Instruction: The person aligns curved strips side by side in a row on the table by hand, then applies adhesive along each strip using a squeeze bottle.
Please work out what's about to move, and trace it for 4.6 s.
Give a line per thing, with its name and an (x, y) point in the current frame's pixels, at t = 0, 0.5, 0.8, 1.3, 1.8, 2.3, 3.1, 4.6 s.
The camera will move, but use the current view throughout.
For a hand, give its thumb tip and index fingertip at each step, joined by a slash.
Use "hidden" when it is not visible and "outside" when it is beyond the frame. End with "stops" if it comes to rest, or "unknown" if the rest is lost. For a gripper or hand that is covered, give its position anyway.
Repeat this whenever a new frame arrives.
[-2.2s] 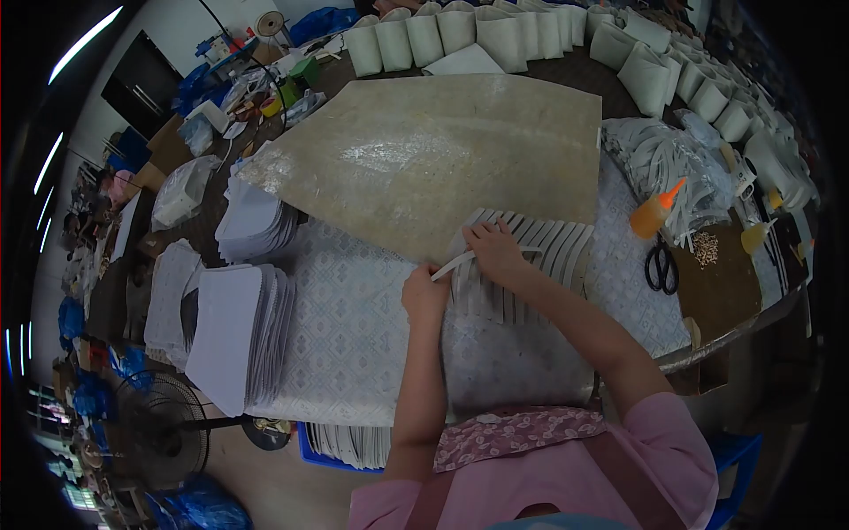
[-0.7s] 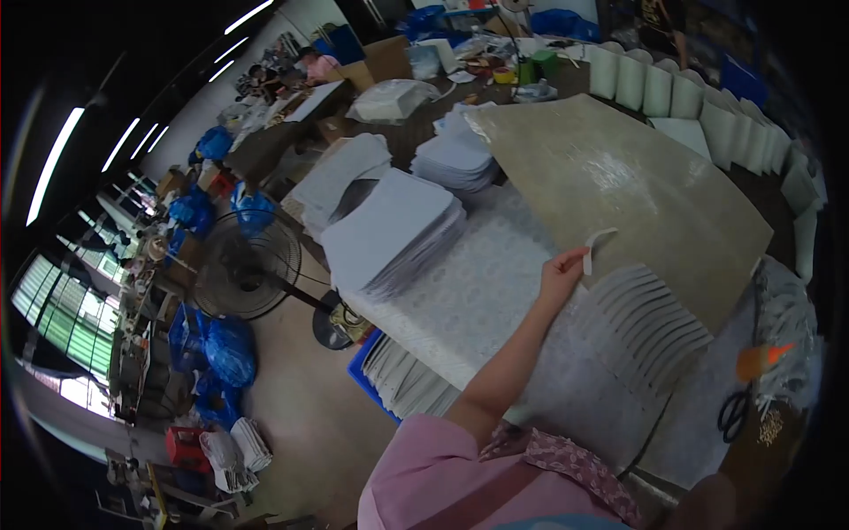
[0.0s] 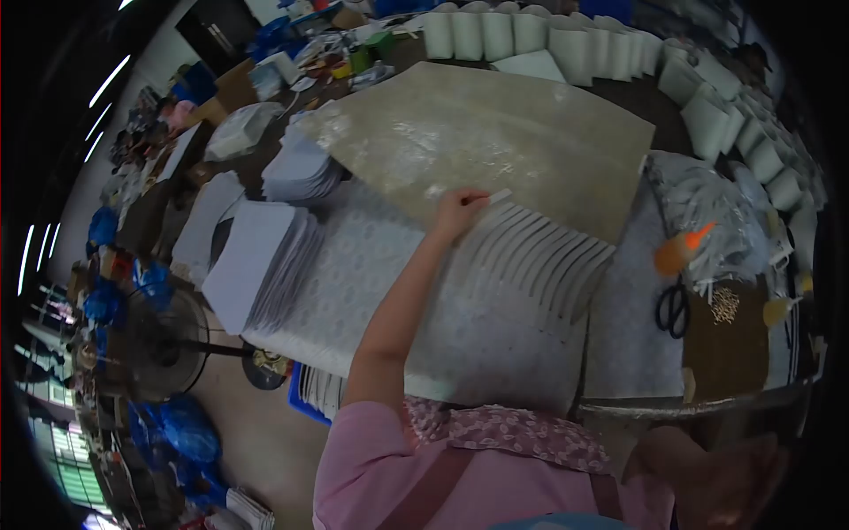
large glossy beige board: (491, 148) (491, 148) (491, 148) (495, 156) (496, 156) (511, 168) (528, 147) (528, 147)
curved white strip: (478, 212) (470, 231) (469, 232) (485, 225) stops
left hand: (483, 202)/(482, 197) (490, 207)/(488, 203) (486, 206)/(482, 202) (465, 244)/(457, 237) (460, 239)/(455, 230) (504, 240)/(503, 211) (446, 190)/(457, 182) (567, 274)/(573, 268)
right hand: (726, 495)/(757, 480) (625, 365)/(628, 358) (627, 352)/(626, 343) (621, 247)/(619, 242) (623, 232)/(618, 237) (631, 222)/(631, 226) (711, 279)/(714, 275) (629, 310)/(623, 301)

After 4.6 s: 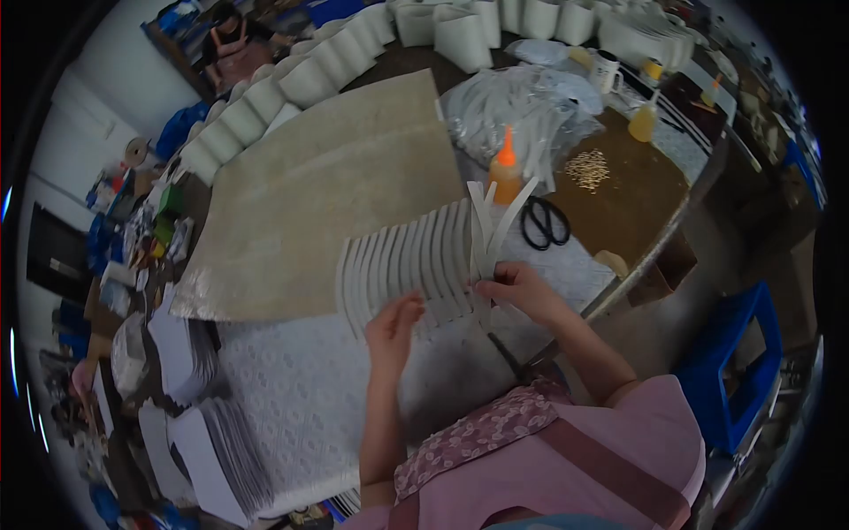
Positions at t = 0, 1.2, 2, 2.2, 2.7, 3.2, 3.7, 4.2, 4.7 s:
bunch of curved white strips: (487, 245) (388, 290) (449, 186) (441, 192) (413, 216) (398, 227) (385, 249) (403, 237) (388, 249)
curved white strip: hidden (356, 221) (336, 193) (309, 236) (323, 296) (325, 287) stops
left hand: (403, 305)/(407, 293) (353, 276)/(366, 275) (336, 219)/(327, 221) (314, 256)/(313, 259) (330, 305)/(325, 297) (330, 298)/(326, 289) (374, 289)/(370, 279) (319, 310)/(316, 299) (317, 307)/(315, 297)
right hand: (481, 286)/(472, 280) (400, 261)/(384, 260) (432, 205)/(428, 201) (427, 210)/(421, 208) (410, 228)/(396, 227) (396, 247)/(392, 248) (383, 272)/(385, 274) (402, 243)/(393, 247) (387, 262)/(386, 259)

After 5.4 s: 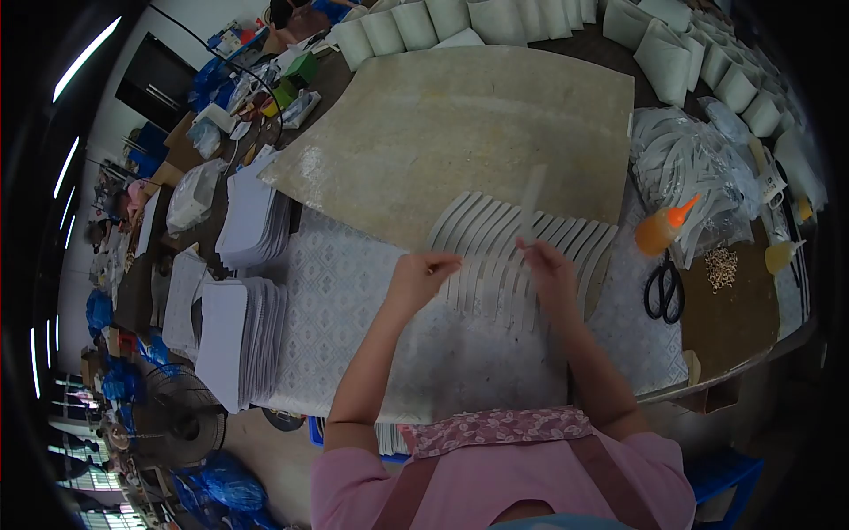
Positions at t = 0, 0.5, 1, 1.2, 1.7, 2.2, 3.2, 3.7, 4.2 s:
curved white strip: (467, 256) (421, 238) stops
curved white strip: (527, 225) (554, 209) (515, 226) (494, 248) (427, 231) (409, 228) (399, 224) stops
left hand: (452, 266)/(452, 259) (412, 254)/(412, 242) (413, 253)/(413, 244) (424, 239)/(425, 226) (419, 248)/(418, 242) (400, 241)/(398, 238) (395, 239)/(390, 234) (390, 236)/(382, 232) (370, 230)/(366, 216)
right hand: (529, 252)/(522, 242) (560, 233)/(550, 225) (532, 248)/(527, 245) (518, 262)/(517, 258) (539, 245)/(544, 223) (445, 251)/(438, 231) (420, 230)/(412, 213) (434, 209)/(430, 197) (678, 231)/(660, 209)

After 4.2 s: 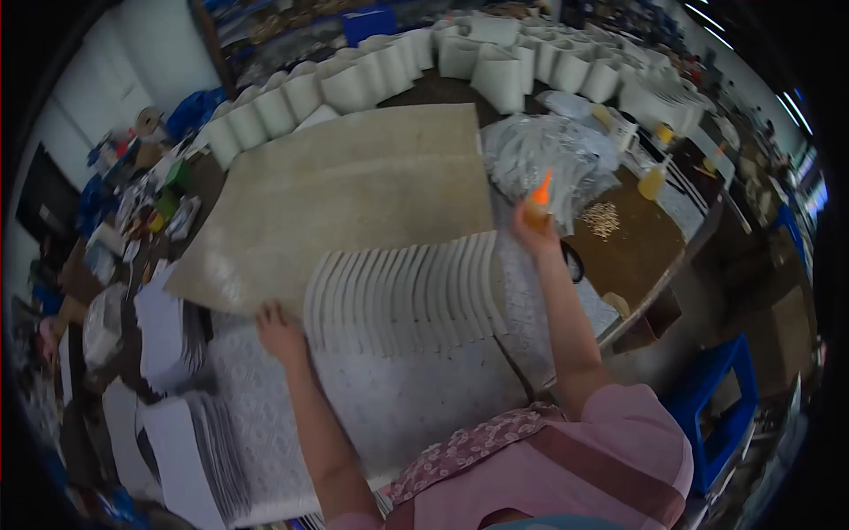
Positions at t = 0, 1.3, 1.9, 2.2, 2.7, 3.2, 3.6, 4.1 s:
glue squeeze bottle with orange nozzle: (536, 209) (374, 228) (371, 228) (366, 232) (363, 248) (348, 274) (346, 291) (368, 254)
left hand: (280, 314)/(272, 302) (302, 312)/(283, 301) (299, 311)/(283, 301) (301, 311)/(283, 301) (294, 310)/(283, 301) stops
right hand: (549, 210)/(526, 200) (368, 220)/(392, 209) (365, 224)/(389, 206) (361, 227)/(382, 208) (361, 238)/(373, 230) (343, 264)/(355, 255) (340, 281)/(348, 269) (368, 244)/(373, 239)

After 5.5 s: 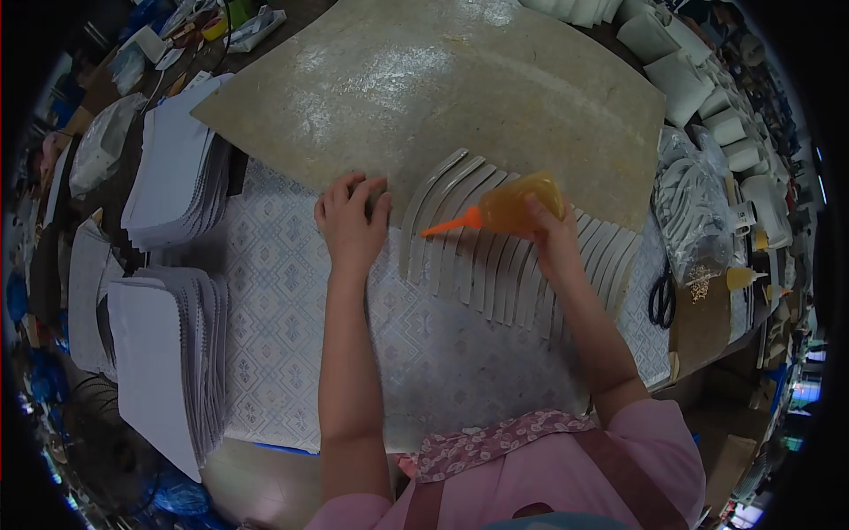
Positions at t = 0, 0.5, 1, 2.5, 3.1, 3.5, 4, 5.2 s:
glue squeeze bottle with orange nozzle: (516, 208) (502, 241) (582, 191) (519, 249) (587, 196) (572, 200) (542, 228) (595, 198)
right hand: (531, 196)/(532, 186) (519, 225)/(509, 211) (599, 190)/(605, 183) (540, 233)/(529, 218) (605, 194)/(611, 190) (591, 194)/(592, 187) (557, 217)/(552, 206) (610, 197)/(617, 193)

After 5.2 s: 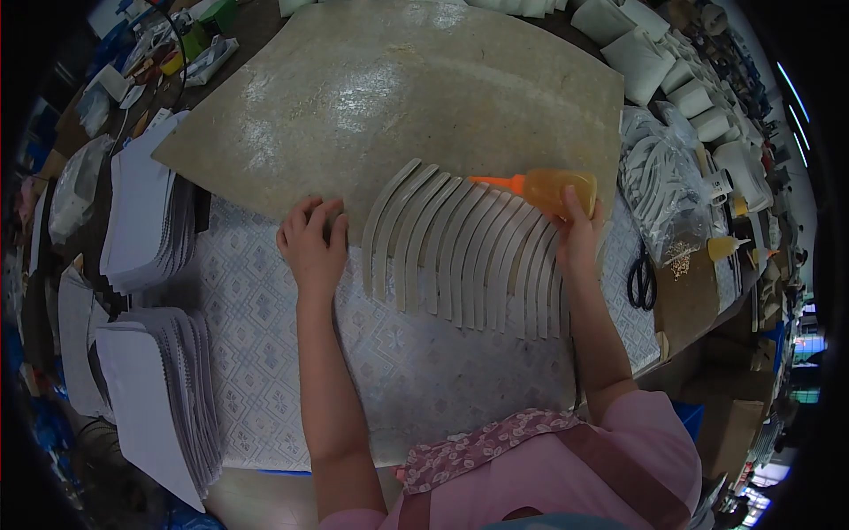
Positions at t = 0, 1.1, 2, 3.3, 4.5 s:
glue squeeze bottle with orange nozzle: (554, 191) (509, 254) (567, 199) (537, 261) (550, 225)
right hand: (570, 188)/(578, 182) (521, 240)/(509, 229) (585, 195)/(588, 188) (560, 240)/(537, 232) (567, 214)/(561, 205)

